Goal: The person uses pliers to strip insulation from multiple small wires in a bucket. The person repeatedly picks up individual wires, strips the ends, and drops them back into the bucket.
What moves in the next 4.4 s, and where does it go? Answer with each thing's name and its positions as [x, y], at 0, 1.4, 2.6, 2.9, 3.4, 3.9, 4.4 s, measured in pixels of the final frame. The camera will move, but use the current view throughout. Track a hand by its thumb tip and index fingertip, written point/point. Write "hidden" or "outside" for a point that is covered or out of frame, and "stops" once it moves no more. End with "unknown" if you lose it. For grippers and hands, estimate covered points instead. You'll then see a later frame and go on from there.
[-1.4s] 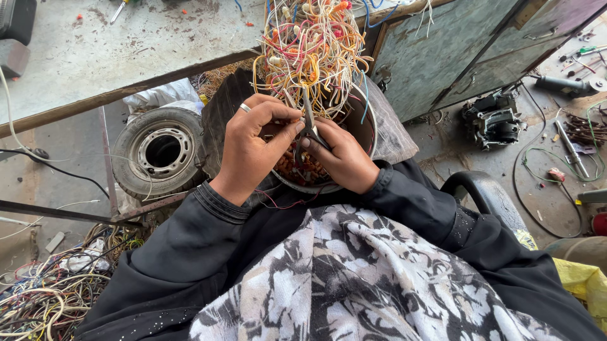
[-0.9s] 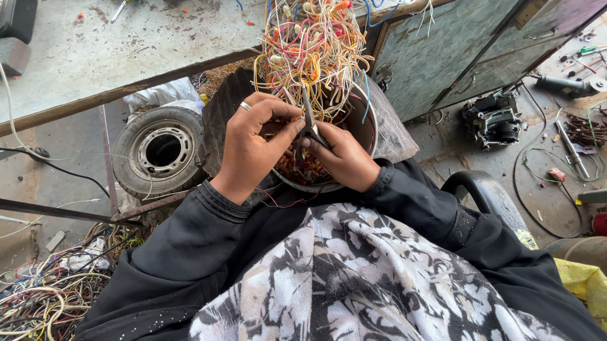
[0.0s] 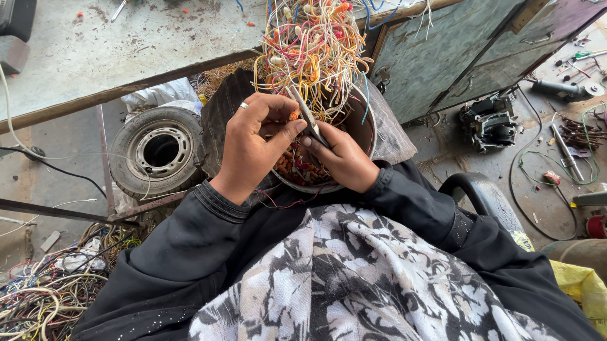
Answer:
metal long-nose pliers: [311, 126] [312, 126] [318, 127] [322, 127] [325, 116] [325, 120] [324, 129]
thin wires with orange end cap: [295, 115] [299, 115] [309, 126] [311, 128] [292, 121] [298, 121] [302, 121]
left hand: [301, 124]/[293, 109] [297, 121]/[292, 116] [304, 129]/[298, 121] [305, 131]/[301, 121] [287, 123]/[288, 115] [289, 123]/[296, 115] [293, 122]/[300, 116]
right hand: [305, 141]/[301, 132] [306, 142]/[304, 126] [305, 150]/[303, 142] [305, 153]/[307, 145] [312, 134]/[303, 128] [314, 138]/[300, 129] [312, 145]/[301, 134]

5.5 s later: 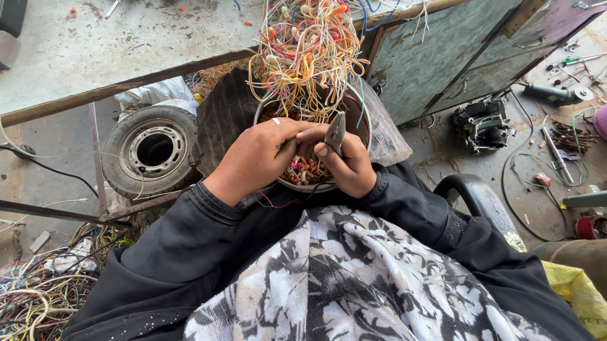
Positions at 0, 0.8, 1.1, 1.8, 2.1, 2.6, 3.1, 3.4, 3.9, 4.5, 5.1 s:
metal long-nose pliers: [335, 135] [356, 112] [357, 109] [340, 117] [337, 120] [312, 128] [307, 131] [304, 133] [311, 129] [312, 127] [319, 126]
thin wires with white end cap: hidden hidden hidden [275, 60] [298, 62] [285, 92] [287, 103] [285, 101] [305, 132] [306, 130] [313, 135]
left hand: [295, 141]/[314, 125] [300, 133]/[304, 121] [261, 60]/[262, 59] [272, 59]/[267, 36] [296, 63]/[299, 46] [279, 98]/[277, 87] [285, 111]/[282, 102] [282, 108]/[278, 99] [298, 134]/[302, 124] [301, 136]/[301, 124] [308, 141]/[309, 127]
right hand: [318, 146]/[303, 137] [337, 121]/[319, 109] [341, 121]/[325, 98] [329, 123]/[315, 100] [327, 126]/[313, 105] [303, 142]/[292, 120] [299, 145]/[297, 132] [296, 148]/[296, 138] [300, 143]/[297, 138] [307, 144]/[293, 136] [300, 153]/[298, 148]

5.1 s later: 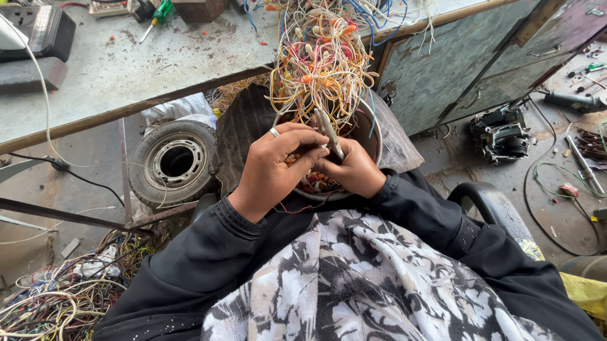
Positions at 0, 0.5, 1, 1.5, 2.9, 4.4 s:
metal long-nose pliers: [331, 137] [322, 135] [318, 140] [323, 141] [290, 145] [304, 141]
thin wires with white end cap: [324, 145] [300, 128] hidden hidden hidden hidden
thin wires with orange end cap: [307, 79] [307, 79] [301, 79] [304, 85] [280, 120] [267, 109]
left hand: [320, 151]/[320, 138] [292, 132]/[293, 125] [295, 93]/[292, 77] [299, 86]/[292, 79] [278, 123]/[274, 111] [271, 116]/[267, 103]
right hand: [313, 163]/[311, 158] [320, 149]/[315, 150] [320, 157]/[304, 149] [316, 163]/[303, 146] [322, 177]/[299, 153] [325, 151]/[300, 144]

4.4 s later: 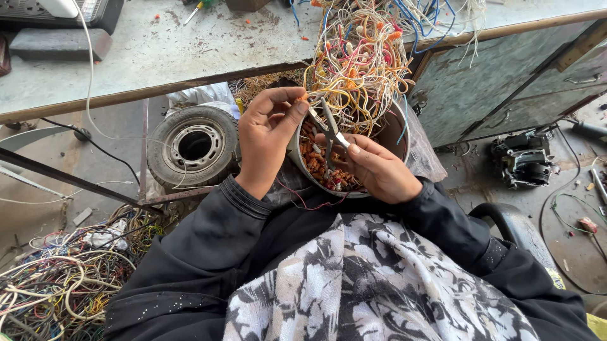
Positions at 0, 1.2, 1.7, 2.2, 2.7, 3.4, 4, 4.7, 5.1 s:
metal long-nose pliers: [333, 134] [338, 130] [343, 131] [350, 136] [348, 134] [343, 136] [343, 135] [350, 129] [348, 142]
thin wires with orange end cap: [304, 98] [332, 122] [339, 129] [344, 135] [343, 133] [340, 130] [340, 132] [325, 115] hidden
left hand: [306, 105]/[303, 92] [327, 129]/[326, 119] [334, 137]/[334, 125] [340, 140]/[340, 127] [335, 138]/[339, 127] [333, 133]/[335, 125] [337, 137]/[337, 125] [321, 120]/[322, 114] [309, 100]/[318, 96]
right hand: [354, 147]/[328, 137] [352, 145]/[331, 134] [348, 145]/[325, 144] [341, 156]/[340, 161] [344, 149]/[339, 159] [343, 155]/[329, 152] [343, 155]/[326, 146] [353, 147]/[340, 157] [348, 158]/[332, 161]

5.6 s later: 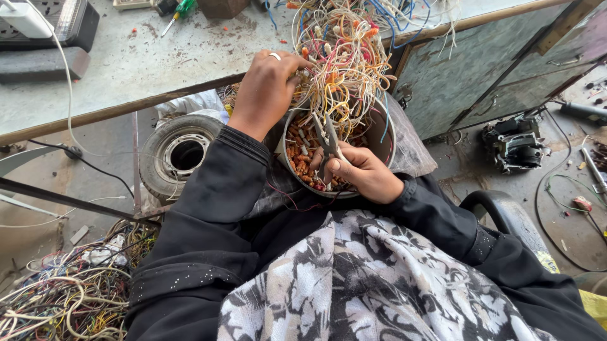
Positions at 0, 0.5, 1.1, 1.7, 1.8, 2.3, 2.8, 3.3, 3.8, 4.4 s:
metal long-nose pliers: [331, 148] [329, 148] [331, 140] [329, 134] [328, 135] [320, 137] [319, 137] [323, 133] stops
thin wires with yellow end cap: hidden [298, 84] [313, 63] [302, 102] [297, 108] [290, 104] [302, 114] [312, 119] stops
left hand: [298, 78]/[306, 65] [297, 85]/[297, 74] [319, 67]/[307, 65] [302, 107]/[300, 96] [296, 112]/[294, 101] [283, 111]/[283, 98] [297, 119]/[295, 109] [308, 128]/[306, 119] [314, 132]/[309, 125] [312, 130]/[309, 124]
right hand: [333, 163]/[317, 168] [331, 162]/[315, 166] [334, 157]/[315, 163] [333, 148]/[317, 157] [331, 148]/[317, 159] [324, 153]/[316, 166] [323, 153]/[307, 158] [328, 152]/[311, 144] [327, 153]/[321, 158] [326, 153]/[309, 154]

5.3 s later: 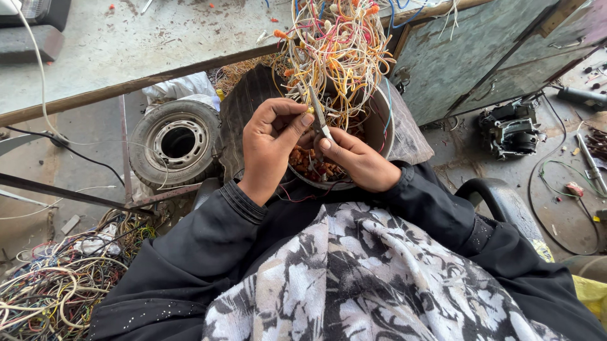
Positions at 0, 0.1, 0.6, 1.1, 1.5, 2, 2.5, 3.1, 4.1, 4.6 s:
thin wires with yellow end cap: [310, 110] [311, 109] [310, 109] [314, 113] [309, 108] [314, 115] [320, 120] [316, 115] [314, 113] [318, 117]
left hand: [307, 117]/[303, 109] [307, 117]/[302, 109] [308, 119]/[302, 110] [314, 122]/[308, 115] [305, 115]/[302, 106] [314, 123]/[308, 116] [320, 127]/[313, 121] [314, 124]/[309, 117] [312, 122]/[307, 115] [315, 125]/[312, 118]
right hand: [326, 141]/[306, 135] [327, 141]/[307, 134] [326, 139]/[311, 147] [328, 141]/[319, 153] [325, 142]/[305, 139] [328, 140]/[320, 154] [327, 141]/[329, 160] [335, 129]/[327, 138] [327, 142]/[323, 130] [333, 135]/[328, 132]

